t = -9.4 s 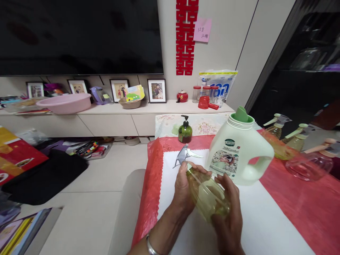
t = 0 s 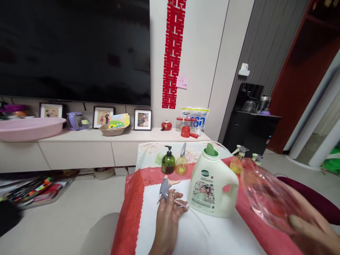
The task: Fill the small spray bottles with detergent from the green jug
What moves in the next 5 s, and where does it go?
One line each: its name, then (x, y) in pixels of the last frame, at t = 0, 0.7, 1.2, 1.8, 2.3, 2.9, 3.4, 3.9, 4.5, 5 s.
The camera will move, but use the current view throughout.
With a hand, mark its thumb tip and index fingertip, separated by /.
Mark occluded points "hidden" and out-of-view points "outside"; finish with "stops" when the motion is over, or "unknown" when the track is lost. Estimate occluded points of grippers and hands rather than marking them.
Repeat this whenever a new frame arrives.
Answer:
clear pink bottle: hidden (241, 156) (238, 151) (235, 145) (232, 141) (230, 140) (237, 143) (257, 237) (234, 242) (225, 240)
grey spray head with pink trigger: (166, 190) (166, 191) (166, 192) (167, 192) (167, 191) (167, 191) (167, 190) (159, 191) (157, 188) (168, 190)
left hand: (175, 192)/(174, 191) (172, 192)/(174, 192) (173, 192)/(174, 194) (174, 193)/(174, 194) (175, 193)/(175, 193) (175, 193)/(174, 193) (174, 193)/(174, 193) (164, 189)/(168, 190) (164, 190)/(167, 190) (174, 195)/(177, 194)

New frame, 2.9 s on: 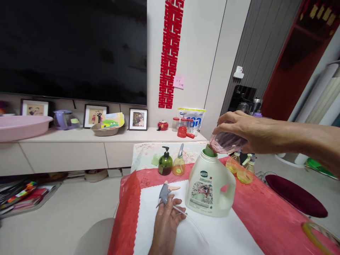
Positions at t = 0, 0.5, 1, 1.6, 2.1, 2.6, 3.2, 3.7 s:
clear pink bottle: (228, 141) (236, 144) (255, 235) (233, 241) (224, 240) (205, 237) (197, 243) (196, 240)
grey spray head with pink trigger: (165, 193) (165, 192) (157, 194) (155, 191) (167, 192) (173, 194) (169, 194) (167, 194)
left hand: (174, 195)/(173, 194) (173, 196)/(172, 195) (162, 191)/(166, 192) (163, 192)/(165, 192) (174, 198)/(176, 196) (177, 202)/(181, 201) (172, 201)/(179, 205) (171, 199)/(176, 202)
right hand: (243, 143)/(214, 135) (245, 154)/(227, 134) (259, 254)/(255, 213) outside/(238, 223) outside/(229, 222) outside/(214, 219) (207, 249)/(214, 219) (204, 246)/(210, 219)

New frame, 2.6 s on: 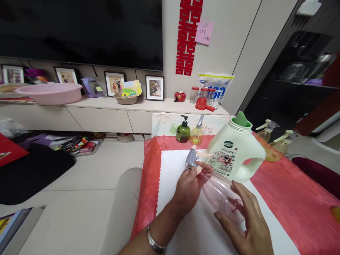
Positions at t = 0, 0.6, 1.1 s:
clear pink bottle: (222, 196) (212, 198) (211, 196)
left hand: (197, 165)/(200, 164) (191, 163)/(198, 167) (190, 162)/(194, 165)

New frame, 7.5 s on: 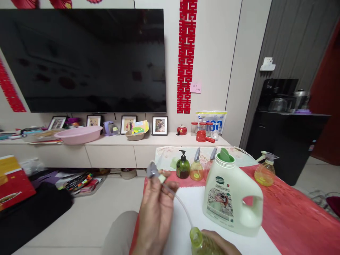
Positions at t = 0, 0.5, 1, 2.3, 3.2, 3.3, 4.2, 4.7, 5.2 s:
ribbed yellow bottle: hidden hidden (269, 164) (249, 153) (241, 141) (241, 140) (249, 213) outside (232, 246)
grey spray head with green trigger: (155, 172) (172, 182) (183, 189) (183, 190) (182, 190) (182, 190) (178, 191) (177, 190) (183, 190)
left hand: (157, 175)/(158, 173) (178, 184)/(177, 184) (188, 196)/(189, 190) (187, 196)/(189, 192) (185, 197)/(188, 192) (185, 197)/(188, 193) (182, 194)/(183, 189) (181, 193)/(182, 188) (187, 196)/(190, 192)

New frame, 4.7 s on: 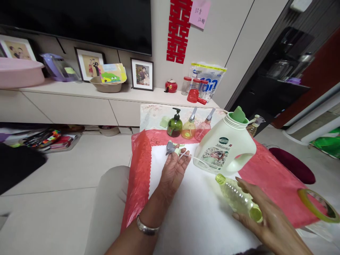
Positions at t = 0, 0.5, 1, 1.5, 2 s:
ribbed yellow bottle: (239, 198) (224, 190) (209, 178) (201, 190) (197, 183)
grey spray head with green trigger: (172, 149) (181, 149) (184, 151) (180, 150) (175, 150)
left hand: (176, 151)/(177, 147) (186, 156)/(188, 151) (190, 160)/(193, 153) (184, 155)/(189, 157) (178, 152)/(183, 154)
right hand: (237, 209)/(240, 180) (222, 199)/(226, 172) (207, 187)/(213, 164) (206, 175)/(193, 173) (202, 194)/(205, 174)

